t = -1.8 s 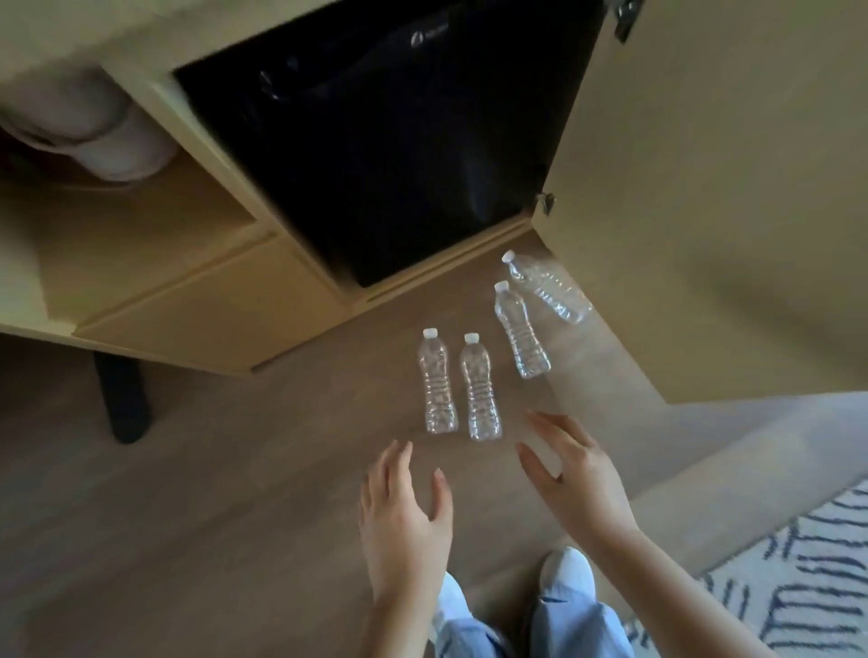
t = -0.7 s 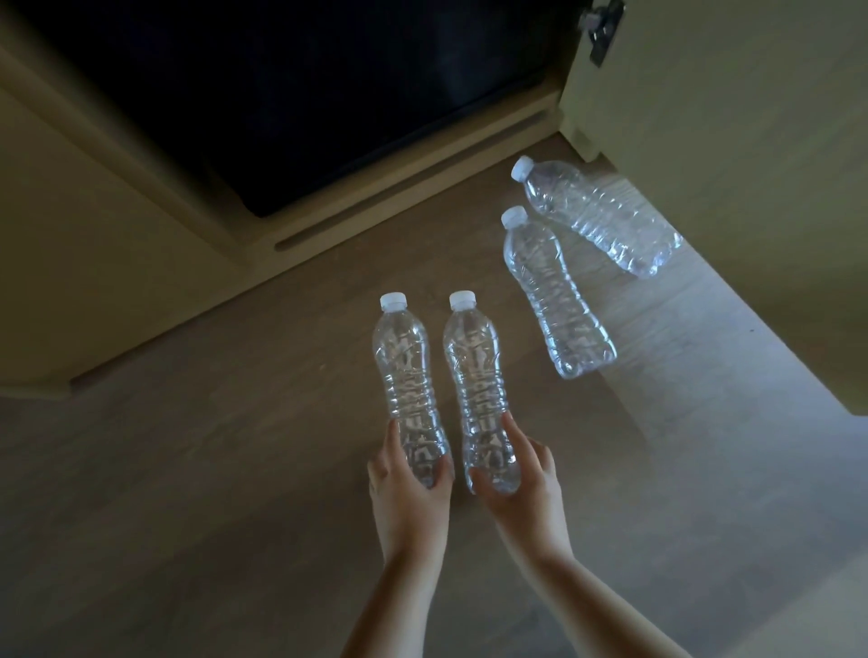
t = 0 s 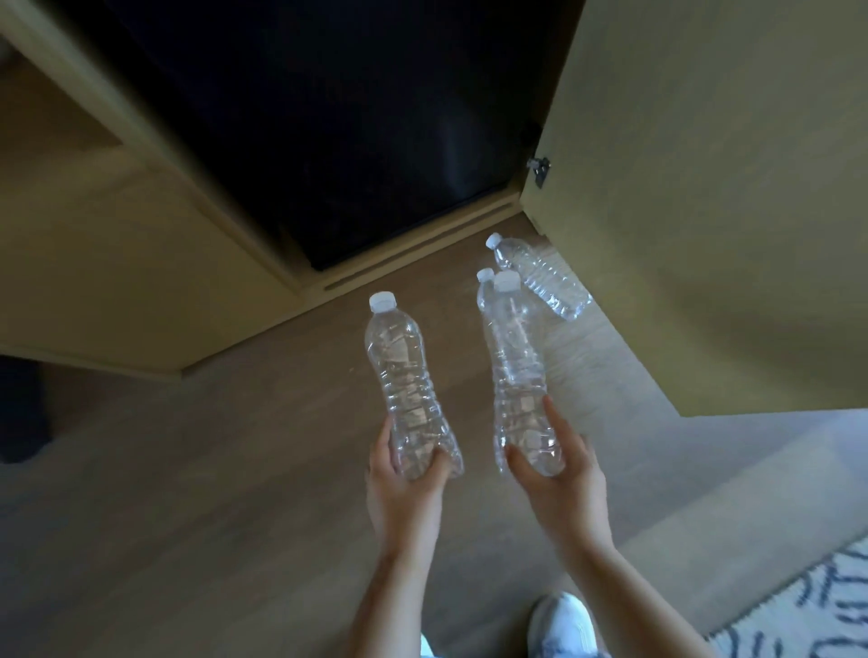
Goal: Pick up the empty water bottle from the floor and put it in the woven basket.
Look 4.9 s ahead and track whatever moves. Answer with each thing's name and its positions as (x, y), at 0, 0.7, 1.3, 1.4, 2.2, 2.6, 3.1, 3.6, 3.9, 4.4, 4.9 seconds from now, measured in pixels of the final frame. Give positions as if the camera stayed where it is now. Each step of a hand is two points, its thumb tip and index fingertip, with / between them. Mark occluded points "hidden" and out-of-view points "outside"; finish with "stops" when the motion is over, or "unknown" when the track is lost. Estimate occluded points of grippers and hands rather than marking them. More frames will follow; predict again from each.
clear empty plastic bottle with white cap: (408, 387) hidden hidden hidden hidden hidden hidden hidden hidden outside (728, 12)
clear empty plastic bottle with white cap: (521, 376) hidden hidden hidden hidden hidden hidden hidden hidden outside (758, 23)

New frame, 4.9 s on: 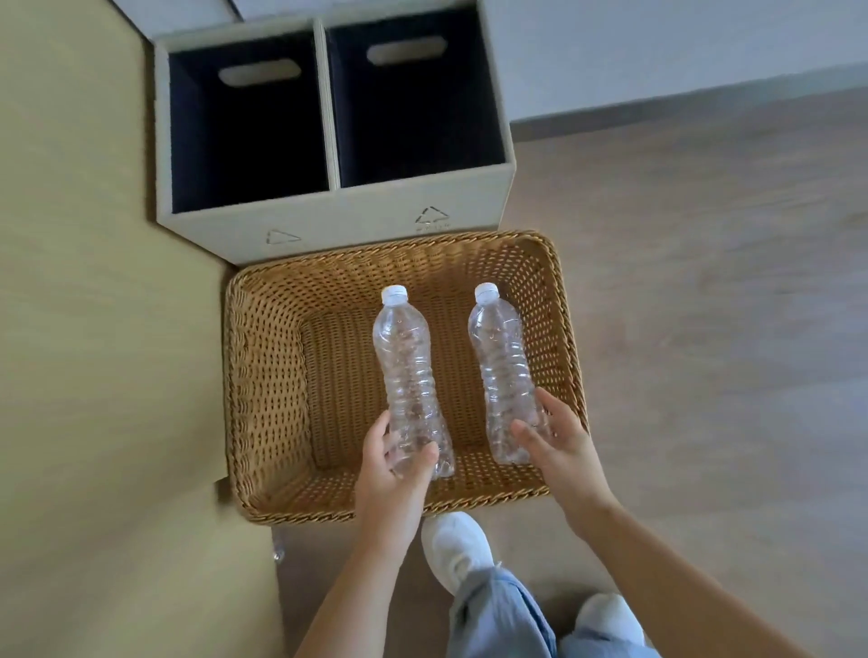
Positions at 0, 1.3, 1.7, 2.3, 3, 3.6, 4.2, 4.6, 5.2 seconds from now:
clear empty plastic bottle with white cap: (411, 383) (440, 359) stops
clear empty plastic bottle with white cap: (503, 374) (503, 353) stops
left hand: (436, 439)/(393, 402) (461, 401)/(421, 374) (440, 399)/(411, 383) (441, 529)/(388, 466) unknown
right hand: (512, 419)/(529, 383) (497, 399)/(523, 368) (512, 396)/(529, 363) (783, 415)/(772, 342) unknown

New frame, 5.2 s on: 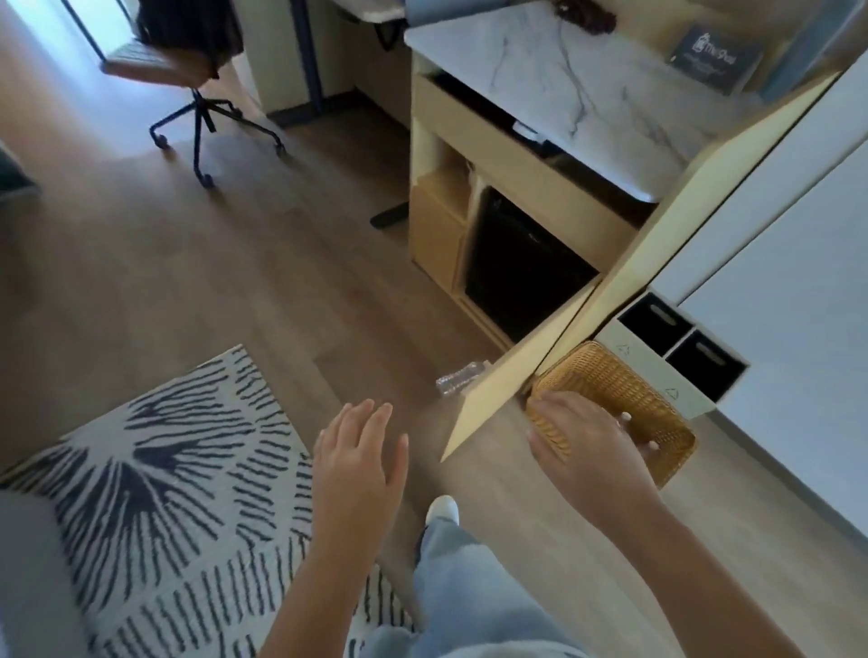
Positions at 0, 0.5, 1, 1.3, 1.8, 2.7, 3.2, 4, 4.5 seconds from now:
clear empty plastic bottle with white cap: (461, 377) (461, 377) (461, 377) (461, 377) (461, 377) (461, 377) (466, 376) (451, 347) (452, 282)
clear empty plastic bottle with white cap: hidden (493, 391) (493, 391) (493, 391) (493, 391) (493, 391) (496, 390) (478, 366) (484, 293)
left hand: (400, 435)/(383, 413) (359, 257)/(349, 249) (332, 181)/(336, 180) (375, 174)/(382, 171) (439, 214)/(443, 216) (461, 347)/(462, 344) (457, 382)/(458, 372) (443, 356)/(445, 339) (444, 287)/(445, 273)
right hand: (527, 425)/(525, 388) (448, 254)/(450, 236) (401, 199)/(416, 192) (424, 210)/(440, 203) (474, 257)/(490, 248) (474, 365)/(482, 373) (474, 395)/(491, 396) (456, 365)/(476, 368) (458, 293)/(480, 293)

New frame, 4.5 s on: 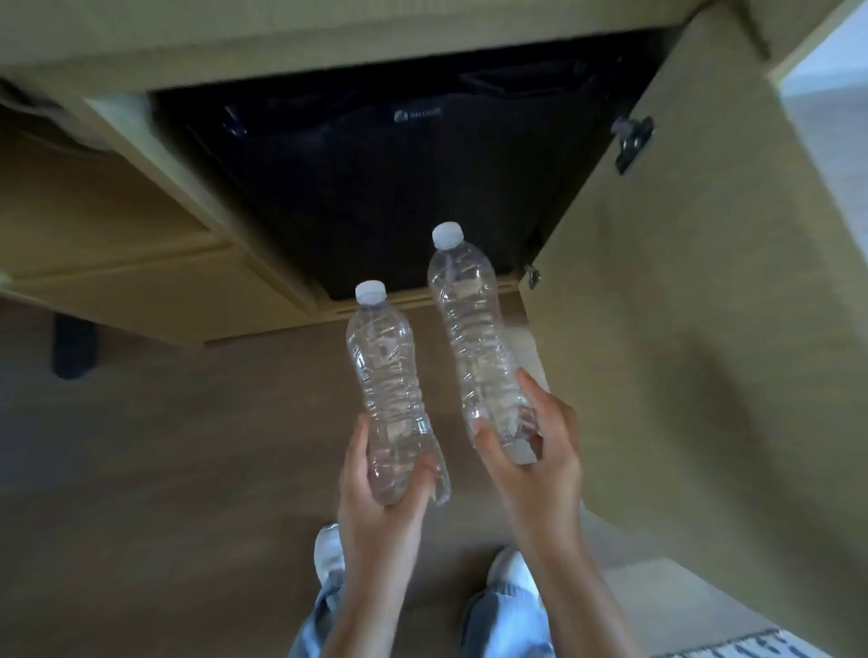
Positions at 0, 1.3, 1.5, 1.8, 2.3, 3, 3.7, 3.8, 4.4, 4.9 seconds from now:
clear empty plastic bottle with white cap: (393, 393) hidden hidden hidden hidden hidden hidden hidden hidden outside
clear empty plastic bottle with white cap: (481, 343) hidden hidden hidden hidden hidden hidden hidden hidden outside

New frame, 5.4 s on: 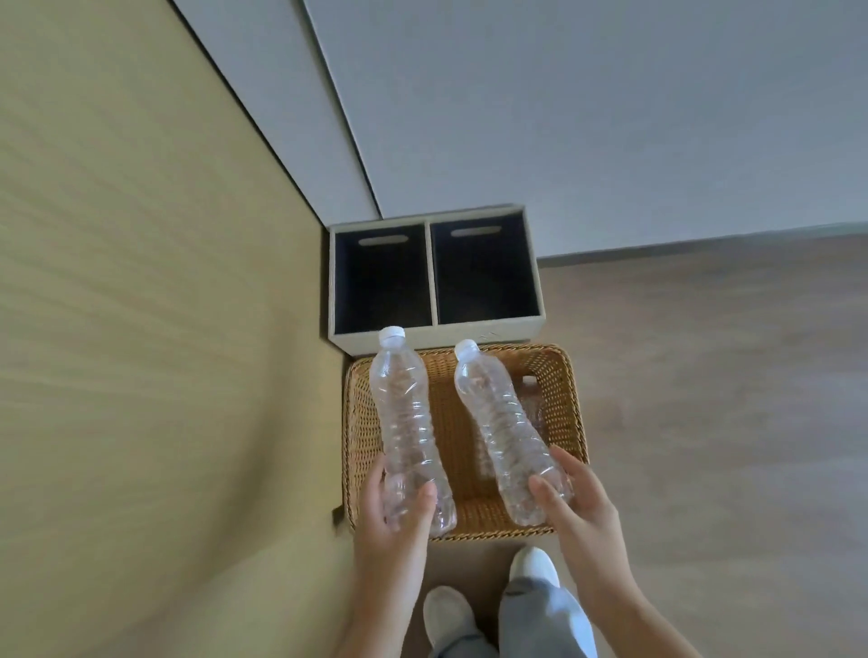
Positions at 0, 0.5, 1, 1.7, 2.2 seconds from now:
clear empty plastic bottle with white cap: (507, 433) (481, 442) (461, 438) (447, 431) (450, 430)
left hand: (432, 483)/(390, 450) (433, 475)/(406, 456) (435, 463)/(411, 446) (424, 459)/(398, 442) (426, 462)/(400, 441)
right hand: (531, 479)/(543, 444) (490, 469)/(504, 448) (465, 459)/(477, 442) (440, 469)/(461, 445) (445, 469)/(465, 446)

